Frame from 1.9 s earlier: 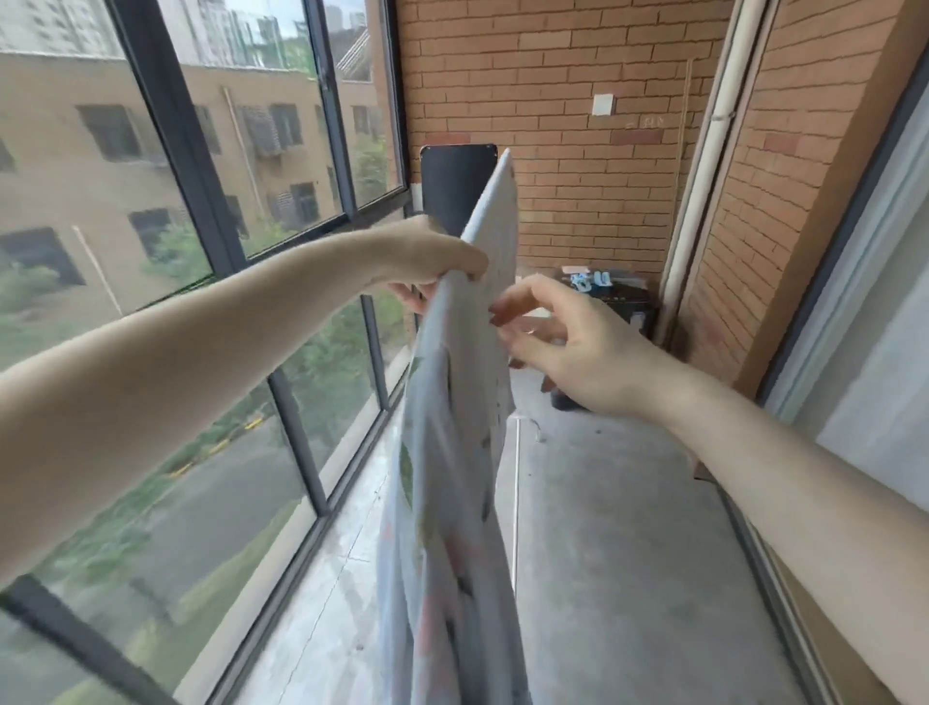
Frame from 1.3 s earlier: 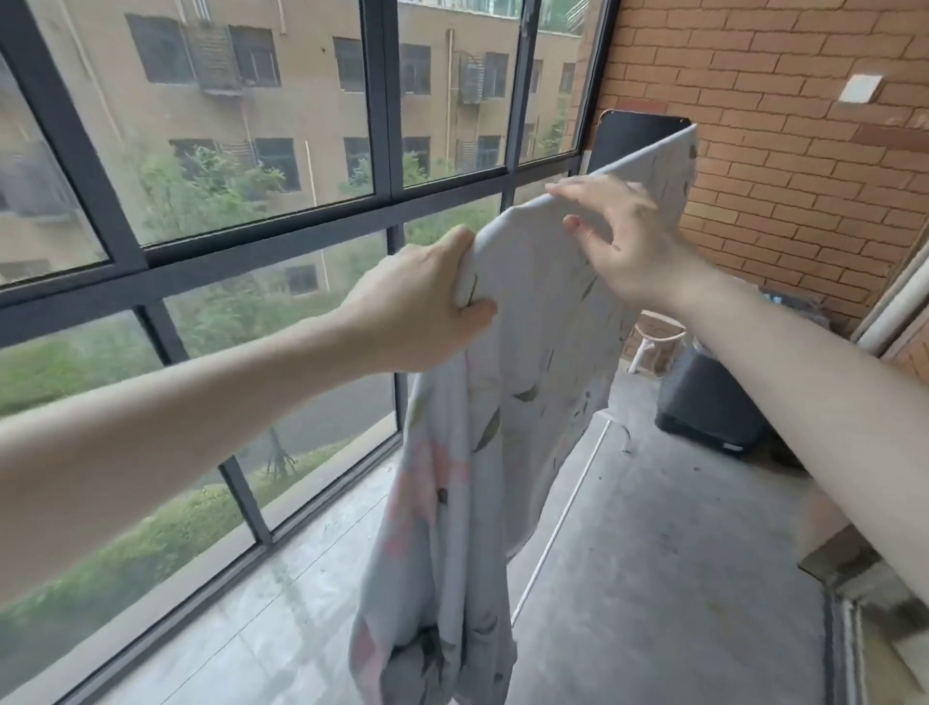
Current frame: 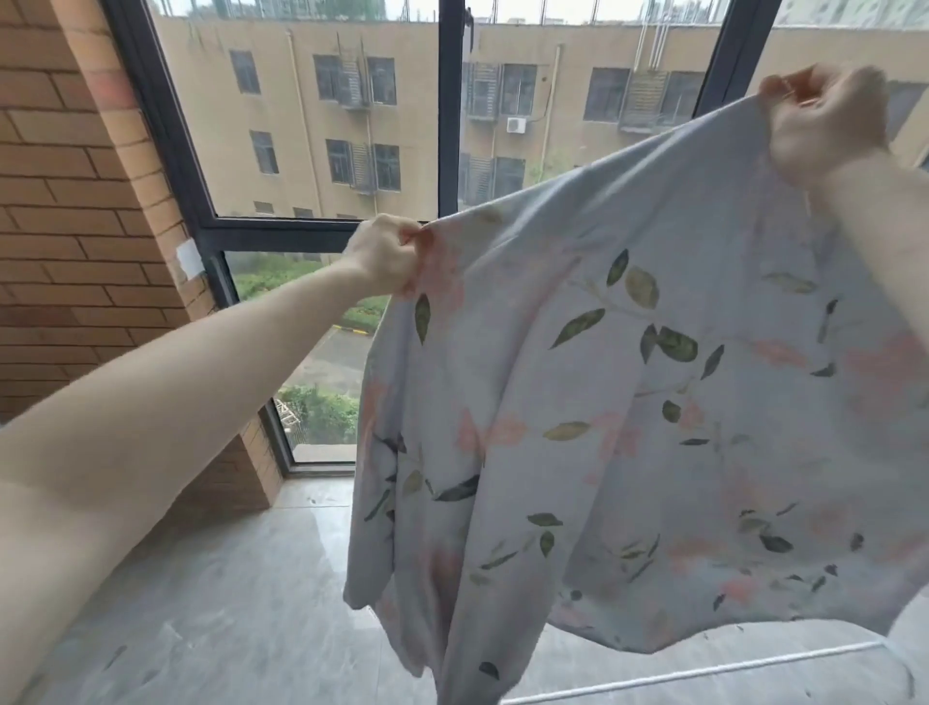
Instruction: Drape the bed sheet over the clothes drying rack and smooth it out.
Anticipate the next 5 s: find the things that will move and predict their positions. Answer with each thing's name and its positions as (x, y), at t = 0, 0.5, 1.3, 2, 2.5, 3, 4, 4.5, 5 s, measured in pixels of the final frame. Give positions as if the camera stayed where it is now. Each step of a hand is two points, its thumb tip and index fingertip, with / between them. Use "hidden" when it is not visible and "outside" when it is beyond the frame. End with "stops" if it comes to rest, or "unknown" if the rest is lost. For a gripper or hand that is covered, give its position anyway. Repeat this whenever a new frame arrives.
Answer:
floral bed sheet: (639, 407) (683, 425) hidden hidden (836, 424) outside outside outside outside
left hand: (415, 242)/(418, 270) (495, 256)/(509, 270) unknown
right hand: (767, 67)/(764, 89) (711, 202)/(718, 215) unknown

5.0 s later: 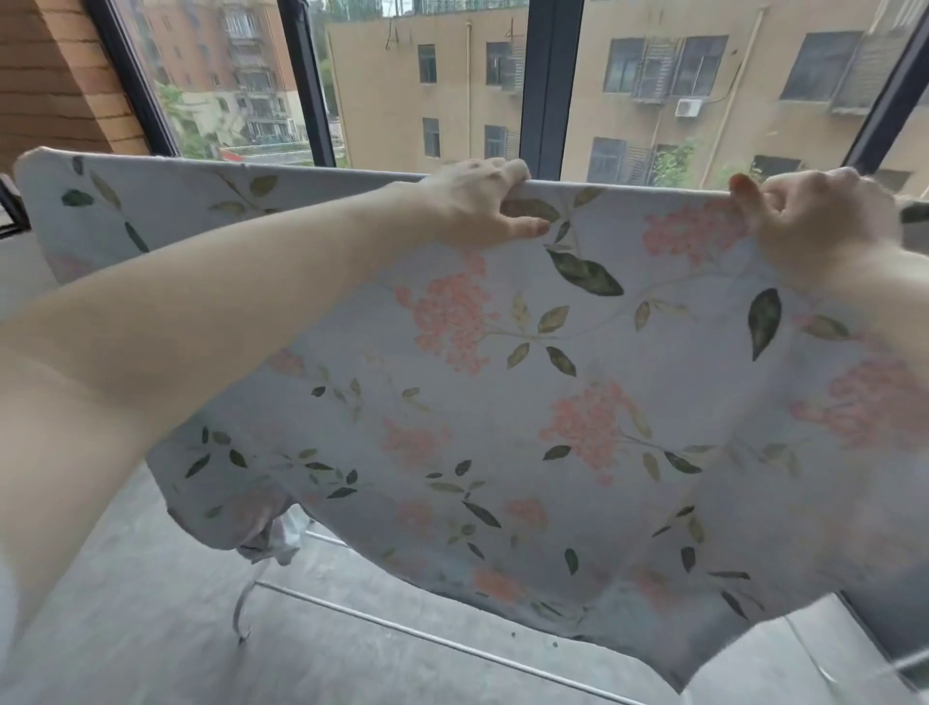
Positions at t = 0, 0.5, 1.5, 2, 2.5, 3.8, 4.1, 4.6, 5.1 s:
floral bed sheet: (486, 385) (545, 404) (725, 438) (679, 438) (702, 449) (725, 437) (675, 420) (489, 384) (446, 318)
left hand: (545, 221)/(519, 199) (641, 203)/(589, 214) outside/(921, 223) outside outside (897, 195)/(843, 178) (748, 243)/(749, 182) (315, 301)/(319, 241) (273, 196)/(272, 146)
right hand: (740, 177)/(777, 234) (855, 180)/(893, 243) outside outside outside outside (915, 204)/(883, 145) (572, 224)/(571, 193) (431, 190)/(431, 154)

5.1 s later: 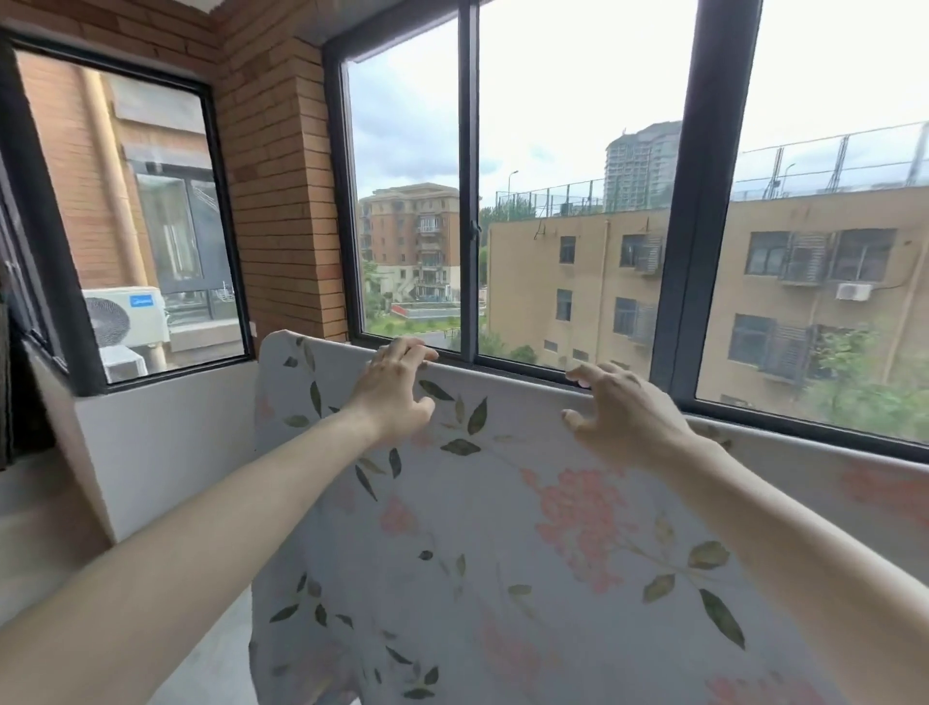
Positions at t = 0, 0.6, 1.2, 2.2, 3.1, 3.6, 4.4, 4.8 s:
floral bed sheet: (566, 545) (481, 507) (346, 475) (306, 435) (271, 429) (219, 406) (220, 408) (221, 393)
left hand: (427, 397)/(435, 357) (412, 367)/(422, 356) (235, 398)/(247, 380) (261, 401)/(260, 408) (273, 388)/(261, 394) (263, 376)/(268, 377) (271, 358)/(267, 360) (283, 357)/(283, 361)
right hand: (566, 412)/(569, 378) (532, 391)/(564, 397) (309, 365)/(330, 335) (255, 403)/(270, 406) (260, 423)/(247, 435) (261, 331)/(274, 323) (273, 325)/(265, 344) (268, 324)/(263, 343)

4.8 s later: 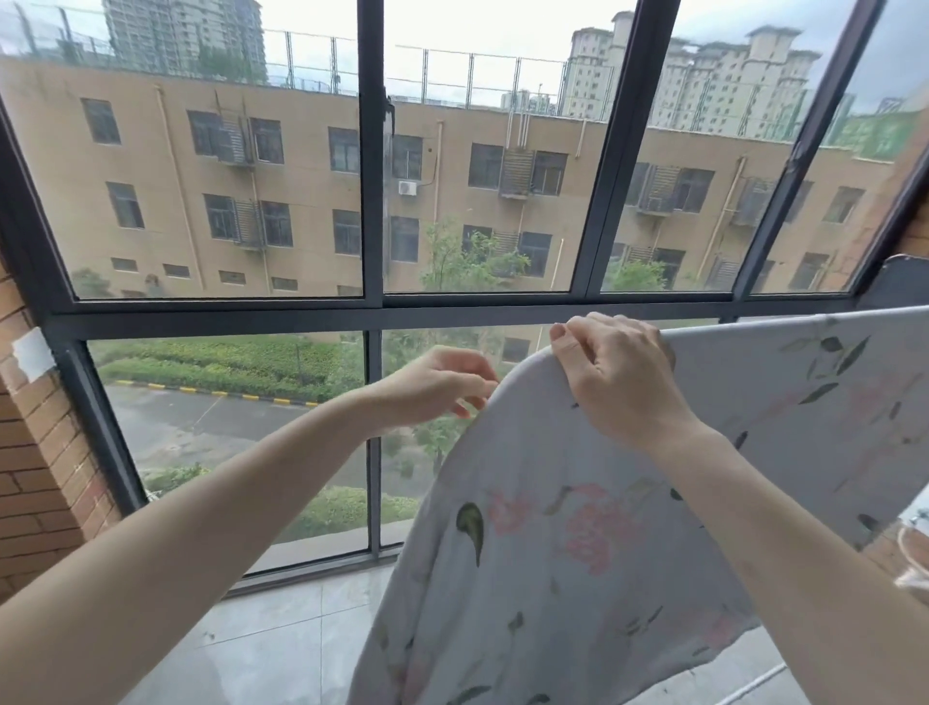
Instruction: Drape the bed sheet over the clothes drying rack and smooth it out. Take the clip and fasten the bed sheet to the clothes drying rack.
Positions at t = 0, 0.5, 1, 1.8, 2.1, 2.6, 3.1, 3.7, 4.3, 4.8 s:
floral bed sheet: (653, 509) (610, 472) (511, 470) (474, 431) (387, 435) stops
left hand: (485, 388)/(494, 394) (541, 393)/(557, 397) (530, 430)/(568, 440) (539, 361)/(580, 309) (545, 368)/(605, 330) (633, 451)/(646, 387) (864, 505)/(863, 458) outside outside outside
right hand: (563, 323)/(585, 368) (575, 328)/(603, 359) (560, 346)/(544, 365) (582, 379)/(609, 338) (742, 540)/(757, 472) (883, 637)/(882, 564) outside outside outside outside

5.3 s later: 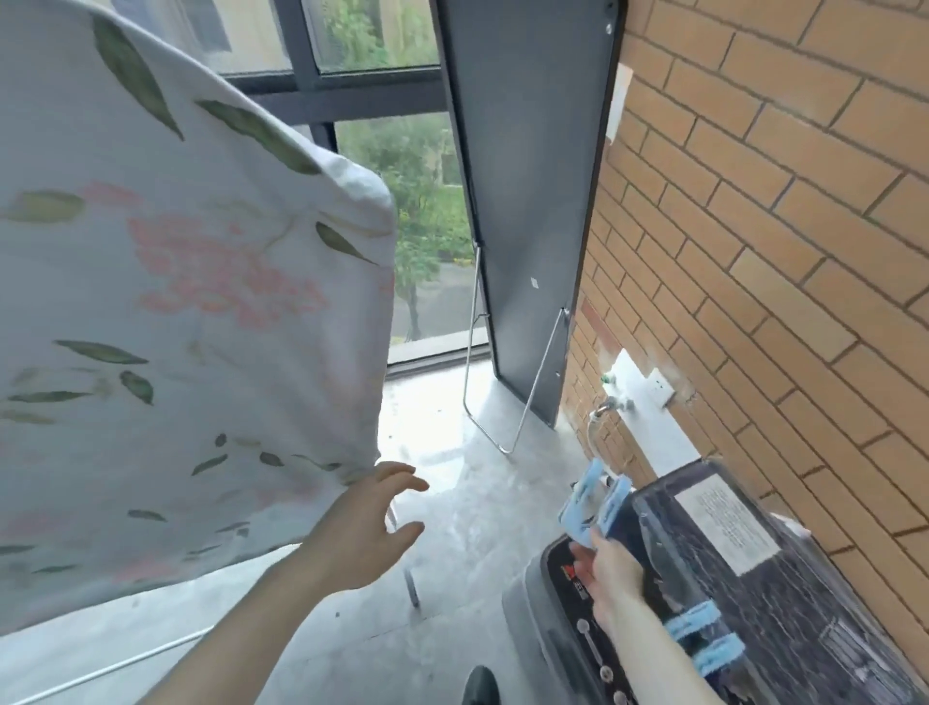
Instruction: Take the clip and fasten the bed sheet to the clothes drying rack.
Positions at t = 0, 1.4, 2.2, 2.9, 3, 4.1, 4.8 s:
light blue plastic clip: (595, 501) hidden hidden hidden hidden outside outside

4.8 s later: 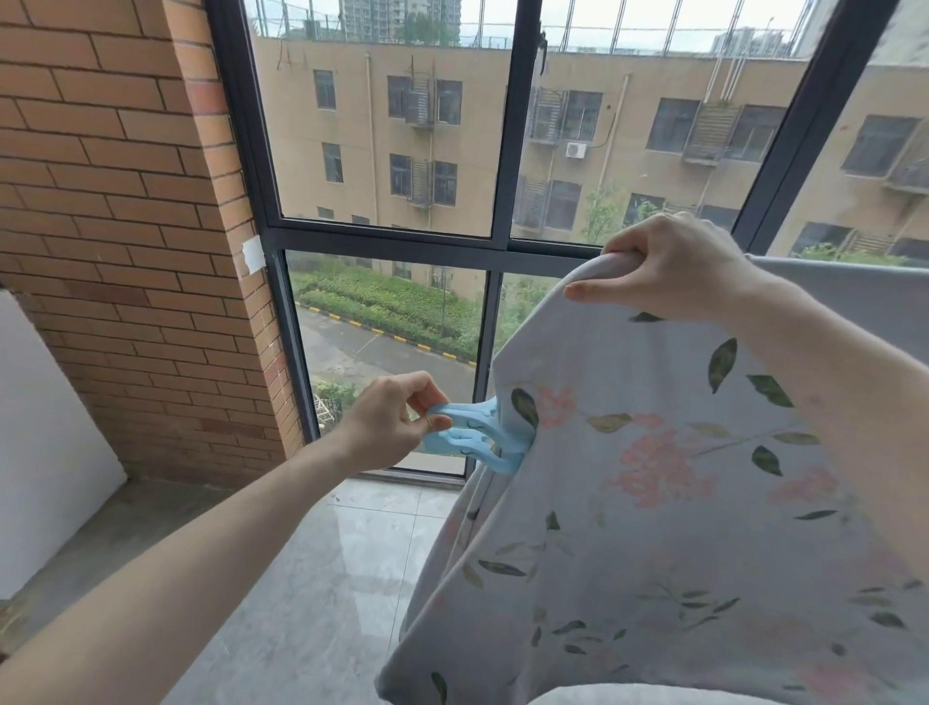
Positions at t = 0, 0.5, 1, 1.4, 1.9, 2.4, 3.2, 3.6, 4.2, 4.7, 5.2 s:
floral bed sheet: (697, 480) (695, 479) (702, 476) (703, 476) (676, 479) (648, 455) (663, 458) (665, 472) (672, 473) (681, 479) (683, 474)
light blue plastic clip: (476, 435) (488, 432) (483, 429) (464, 425) (385, 427) (360, 423) (397, 414) (409, 419) (449, 449) (484, 445) (471, 440)
left hand: (447, 419)/(441, 410) (463, 436)/(457, 386) (457, 441)/(447, 385) (425, 425)/(421, 393) (359, 438)/(345, 416) (334, 438)/(320, 407) (369, 427)/(357, 390) (382, 429)/(372, 393) (418, 451)/(405, 435) (453, 444)/(434, 434) (445, 458)/(438, 409)
right hand: (570, 277)/(603, 279) (569, 278)/(607, 285) (564, 277)/(601, 284) (562, 282)/(603, 288) (494, 337)/(515, 336) (486, 256)/(496, 263) (521, 253)/(544, 260) (505, 273)/(535, 285) (513, 297)/(541, 298) (523, 296)/(548, 298) (517, 294)/(548, 295)

